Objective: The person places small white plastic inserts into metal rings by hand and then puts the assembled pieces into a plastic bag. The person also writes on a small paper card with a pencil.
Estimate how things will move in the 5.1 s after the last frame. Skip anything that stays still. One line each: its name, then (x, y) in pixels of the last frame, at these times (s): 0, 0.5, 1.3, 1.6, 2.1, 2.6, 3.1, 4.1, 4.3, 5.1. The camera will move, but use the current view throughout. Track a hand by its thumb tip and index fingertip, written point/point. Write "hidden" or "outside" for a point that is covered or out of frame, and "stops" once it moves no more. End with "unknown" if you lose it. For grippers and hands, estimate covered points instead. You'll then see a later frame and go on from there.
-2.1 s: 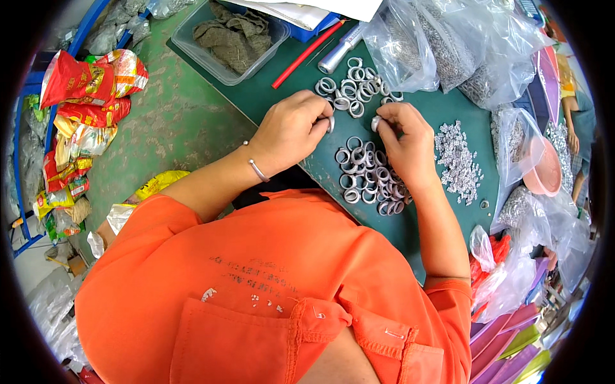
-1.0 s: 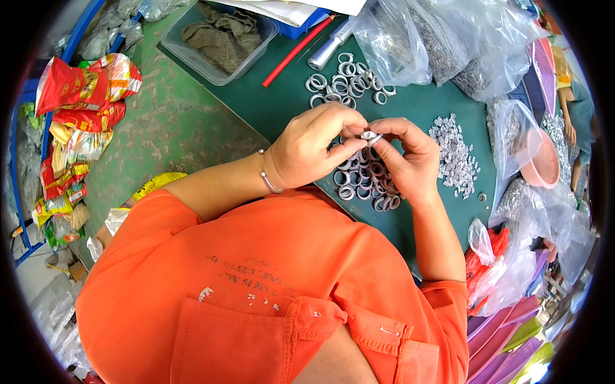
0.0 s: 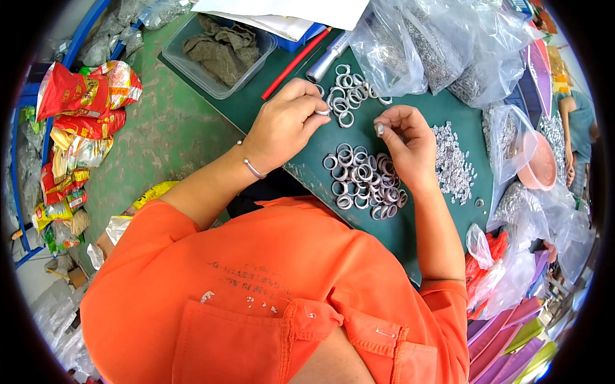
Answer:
silver metal ring: (323, 112) (349, 139) hidden hidden hidden hidden hidden hidden hidden hidden
silver metal ring: hidden hidden (345, 119) (365, 134) hidden hidden hidden hidden hidden hidden
silver metal ring: (385, 98) (385, 98) (391, 118) (379, 139) (370, 161) hidden hidden hidden hidden hidden
silver metal ring: hidden hidden hidden hidden hidden hidden (334, 99) (349, 127) (338, 149) hidden
silver metal ring: hidden hidden hidden hidden hidden hidden (367, 115) (387, 139) (380, 137) (364, 124)
left hand: (324, 120)/(326, 108) (339, 144)/(341, 135) (340, 129)/(344, 121) (351, 141)/(355, 135) (336, 127)/(340, 114) (337, 116)/(337, 97) (328, 98)/(332, 90) (349, 131)/(351, 121) (338, 148)/(341, 140) (330, 131)/(336, 125)
right hand: (379, 128)/(381, 117) (387, 139)/(380, 131) (397, 118)/(391, 107) (379, 135)/(376, 126) (381, 156)/(370, 146) (354, 113)/(362, 103) (360, 124)/(369, 108) (378, 133)/(384, 111) (381, 134)/(379, 127) (362, 122)/(361, 117)

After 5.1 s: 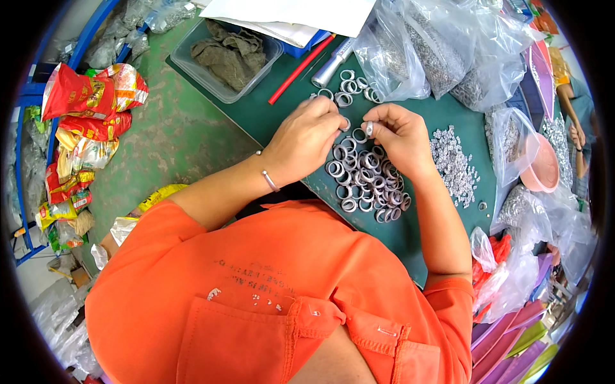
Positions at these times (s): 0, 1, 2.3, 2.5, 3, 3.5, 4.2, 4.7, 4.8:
silver metal ring: (369, 129) (370, 123) (477, 211) (481, 208) stops
silver metal ring: (345, 124) (357, 143) (348, 112) (346, 111) (369, 145) (373, 142) (307, 127) (298, 131) (295, 131)
left hand: (335, 136)/(341, 129) (345, 148)/(346, 143) (342, 110)/(349, 101) (341, 115)/(344, 102) (361, 149)/(358, 136) (339, 141)/(338, 113) (307, 132)/(307, 120) (297, 136)/(294, 127) (297, 137)/(293, 129)
right hand: (366, 127)/(365, 121) (369, 120)/(364, 113) (479, 214)/(480, 208) (484, 210)/(487, 202) (375, 155)/(380, 142) (372, 139)/(372, 134) (314, 76)/(314, 74) (296, 85)/(295, 85) (298, 84)/(296, 81)

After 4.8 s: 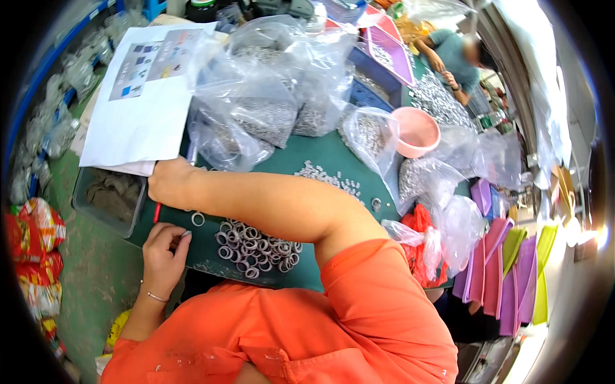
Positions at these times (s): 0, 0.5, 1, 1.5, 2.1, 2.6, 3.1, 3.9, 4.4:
thin metal pick tool: hidden hidden (211, 220) (217, 232) (216, 232) (218, 230) (197, 197) (187, 198) (198, 192)
silver metal ring: (186, 233) (211, 230) (213, 228) (214, 228) (213, 228) (214, 228) (214, 226) hidden hidden
left hand: (189, 237)/(184, 233) (216, 239)/(211, 222) (216, 233)/(210, 221) (216, 234)/(209, 222) (217, 234)/(209, 222) (219, 234)/(210, 222) (205, 217)/(202, 214) (203, 219)/(195, 208) (204, 220)/(192, 206)
right hand: (173, 192)/(171, 189) (227, 203)/(206, 192) (225, 216)/(225, 212) (234, 230)/(231, 226) (235, 231)/(231, 229) (235, 222)/(231, 220) (216, 199)/(203, 192) (211, 205)/(198, 199) (223, 197)/(210, 190)

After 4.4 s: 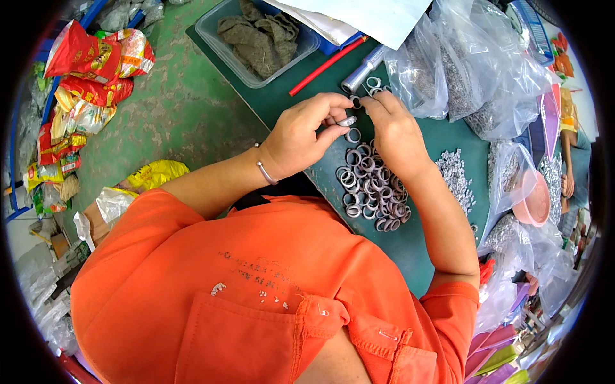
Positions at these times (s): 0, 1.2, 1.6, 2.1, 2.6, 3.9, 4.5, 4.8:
thin metal pick tool: (354, 98) hidden hidden hidden hidden (387, 144) (377, 140) (377, 141)
silver metal ring: hidden (345, 118) (357, 129) hidden hidden hidden hidden hidden
silver metal ring: hidden (392, 105) (392, 106) (405, 140) (402, 149) (366, 135) stops
left hand: (345, 128)/(347, 106) (344, 122)/(344, 111) (357, 135)/(354, 126) (366, 103)/(379, 92) (375, 125)/(381, 116) (364, 135)/(363, 129) stops
right hand: (374, 120)/(365, 104) (403, 121)/(399, 105) (399, 118)/(399, 110) (405, 134)/(398, 130) (401, 144)/(393, 137) (396, 153)/(396, 150) (390, 155)/(389, 150) (386, 156)/(388, 151)

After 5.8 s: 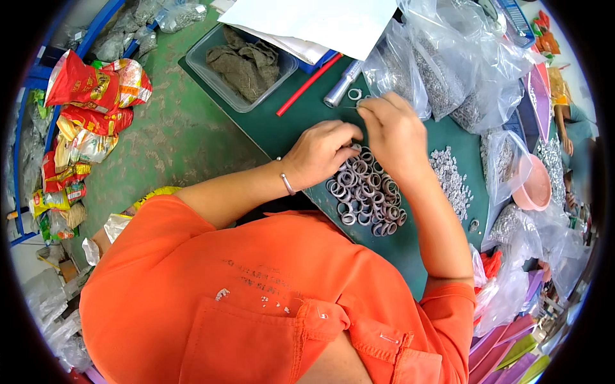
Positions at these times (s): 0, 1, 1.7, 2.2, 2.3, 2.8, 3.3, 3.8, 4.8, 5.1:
pile of metal rings: (366, 192) (366, 192) (366, 192) (366, 192) (366, 192) (366, 192) (366, 192) (376, 202) (449, 235) (449, 235)
silver metal ring: hidden hidden (354, 131) (362, 151) (360, 167) hidden hidden hidden hidden hidden
pair of silver metal rings: hidden (375, 118) (370, 120) (379, 157) (373, 168) hidden hidden hidden hidden hidden
silver metal ring: hidden hidden (354, 94) (354, 94) (354, 94) (373, 125) (394, 164) hidden hidden hidden
left hand: (355, 151)/(355, 144) (352, 123)/(355, 121) (352, 129)/(353, 124) (361, 145)/(362, 141) (357, 159)/(360, 155) (351, 99)/(357, 98) (383, 163)/(392, 143) (336, 224)/(382, 160) (350, 193)/(366, 142) (371, 184)/(385, 147)
right hand: (367, 113)/(366, 107) (381, 119)/(378, 110) (373, 120)/(371, 110) (373, 152)/(374, 148) (379, 166)/(374, 157) (405, 172)/(401, 163) (388, 170)/(394, 162) (352, 235)/(372, 181) (494, 219)/(495, 215) (502, 227)/(501, 227)

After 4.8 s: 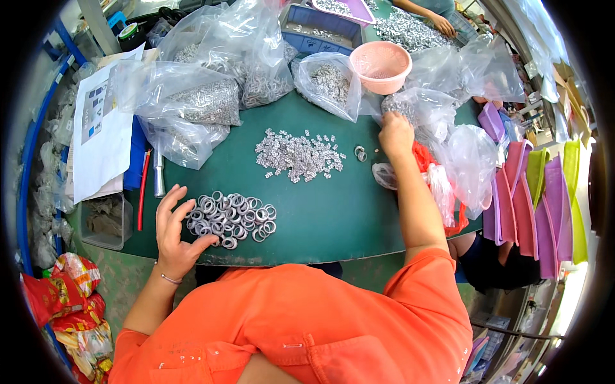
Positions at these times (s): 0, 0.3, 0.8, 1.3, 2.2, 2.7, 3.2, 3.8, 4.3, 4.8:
empty clear zip bag: (423, 108) (417, 117) (273, 168) (251, 171) (272, 157) (273, 141) (259, 147) (231, 188) (189, 193) (185, 196)
clear bag of metal rings: (266, 72) (266, 72) (266, 72) (266, 72) (266, 72) (266, 72) (266, 72) (266, 72) (266, 72) (278, 64)
left hand: (218, 239)/(191, 201) (221, 222)/(200, 193) (243, 165)/(262, 167) (266, 218)/(242, 213) (237, 189)/(215, 156) (281, 212)/(266, 189) (267, 240)/(248, 216) (249, 255)/(252, 247) (209, 224)/(191, 247) (201, 225)/(187, 248)
right hand: (387, 125)/(384, 121) (403, 121)/(402, 122) (304, 206)/(305, 194) (270, 209)/(271, 206) (293, 168)/(289, 172) (284, 178)/(278, 171) (254, 233)/(253, 224) (252, 247)/(255, 243) (263, 162)/(269, 134) (295, 48)/(291, 52)

